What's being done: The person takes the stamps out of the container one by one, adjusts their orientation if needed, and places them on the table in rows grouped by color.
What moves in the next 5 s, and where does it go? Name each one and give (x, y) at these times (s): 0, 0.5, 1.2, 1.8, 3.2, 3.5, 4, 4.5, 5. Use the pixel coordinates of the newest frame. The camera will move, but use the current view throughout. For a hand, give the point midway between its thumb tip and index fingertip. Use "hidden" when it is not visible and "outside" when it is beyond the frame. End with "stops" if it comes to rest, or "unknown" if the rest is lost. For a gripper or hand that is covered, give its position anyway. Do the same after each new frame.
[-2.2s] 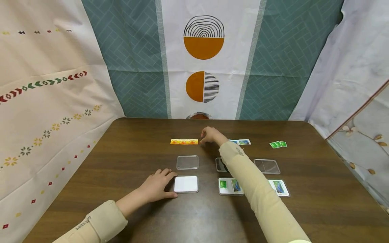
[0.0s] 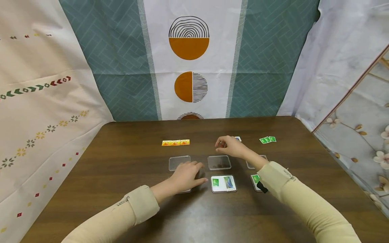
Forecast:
left hand: (204, 175) (211, 181) (212, 186) stops
right hand: (215, 150) (221, 164) (218, 178) (216, 183) (217, 184) (217, 184) (218, 184) (218, 182) (218, 180)

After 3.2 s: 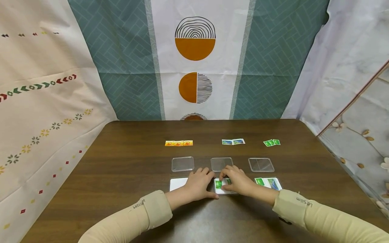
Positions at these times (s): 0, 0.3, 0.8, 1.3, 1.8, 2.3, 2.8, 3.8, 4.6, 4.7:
small green stamp: (218, 184) (218, 184) (219, 185) (219, 185) (220, 184) (226, 168) (240, 148) (260, 142) stops
right hand: (220, 186) (220, 186) (222, 186) (221, 184) (221, 182) (227, 166) (241, 146) (262, 140) stops

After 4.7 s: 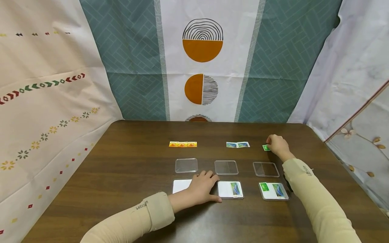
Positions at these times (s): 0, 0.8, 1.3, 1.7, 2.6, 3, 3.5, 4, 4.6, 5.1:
right hand: (268, 145) (269, 145) (263, 147) (265, 148) (269, 146) (263, 148) (252, 157) (240, 171) (239, 177) (237, 187)

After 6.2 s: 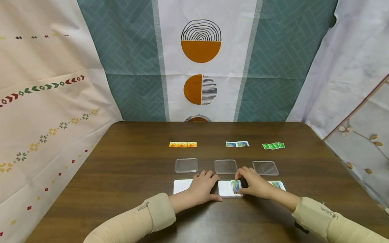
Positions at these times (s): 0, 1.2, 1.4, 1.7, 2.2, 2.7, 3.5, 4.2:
blue landscape stamp: (236, 187) (236, 186) (237, 186) (236, 186) (233, 171) (234, 171) (233, 161) (229, 151)
right hand: (236, 187) (235, 183) (234, 181) (234, 182) (234, 172) (234, 171) (236, 162) (231, 149)

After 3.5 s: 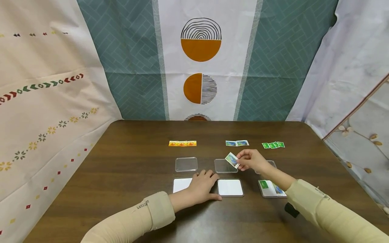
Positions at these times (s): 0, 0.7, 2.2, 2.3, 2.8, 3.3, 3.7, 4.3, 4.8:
blue landscape stamp: (233, 160) (228, 150) (220, 142) stops
right hand: (235, 161) (231, 149) (221, 139) stops

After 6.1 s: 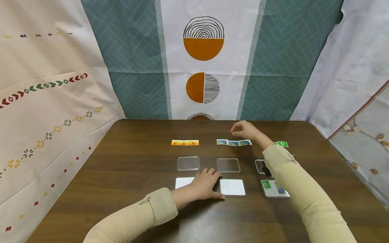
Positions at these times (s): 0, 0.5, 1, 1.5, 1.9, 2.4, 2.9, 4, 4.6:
left hand: (222, 187) (235, 186) (252, 184) (261, 180) (264, 180) (264, 183) stops
right hand: (230, 134) (242, 135) (250, 143) (263, 153) (276, 167) (279, 187) (280, 188) stops

